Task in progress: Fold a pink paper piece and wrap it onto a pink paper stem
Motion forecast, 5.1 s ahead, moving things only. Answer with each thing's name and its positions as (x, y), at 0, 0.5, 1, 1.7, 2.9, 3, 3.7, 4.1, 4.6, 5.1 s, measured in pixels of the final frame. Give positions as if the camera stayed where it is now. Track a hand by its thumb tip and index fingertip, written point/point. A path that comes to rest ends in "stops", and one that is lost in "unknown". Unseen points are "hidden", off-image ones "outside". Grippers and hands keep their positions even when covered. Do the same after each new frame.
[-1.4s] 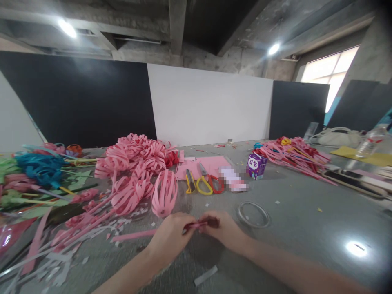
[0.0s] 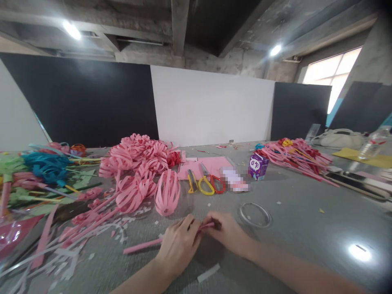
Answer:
pink paper stem: (165, 239) (165, 238) (165, 240) (163, 237) (168, 234) (169, 235) (168, 236) (170, 237) (167, 235) (171, 227)
left hand: (195, 229)/(198, 231) (199, 224)/(201, 229) (189, 226)/(201, 216) (197, 224)/(201, 227) (191, 224)/(199, 216) (191, 223)/(198, 217) (193, 224)/(198, 217) (193, 225)/(198, 215) (190, 222)/(196, 213) (193, 220)/(196, 222)
right hand: (205, 229)/(203, 230) (204, 221)/(201, 226) (208, 212)/(202, 217) (204, 220)/(202, 224) (209, 211)/(208, 211) (212, 208)/(211, 208) (206, 217)/(206, 218) (210, 208)/(212, 220) (207, 216)/(206, 216) (208, 212)/(206, 215)

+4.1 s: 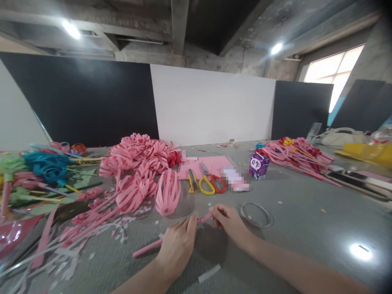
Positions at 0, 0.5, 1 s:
pink paper stem: (170, 237) (168, 234) (172, 226)
right hand: (210, 207)/(213, 220) (207, 215)/(207, 216) (208, 212)/(206, 214)

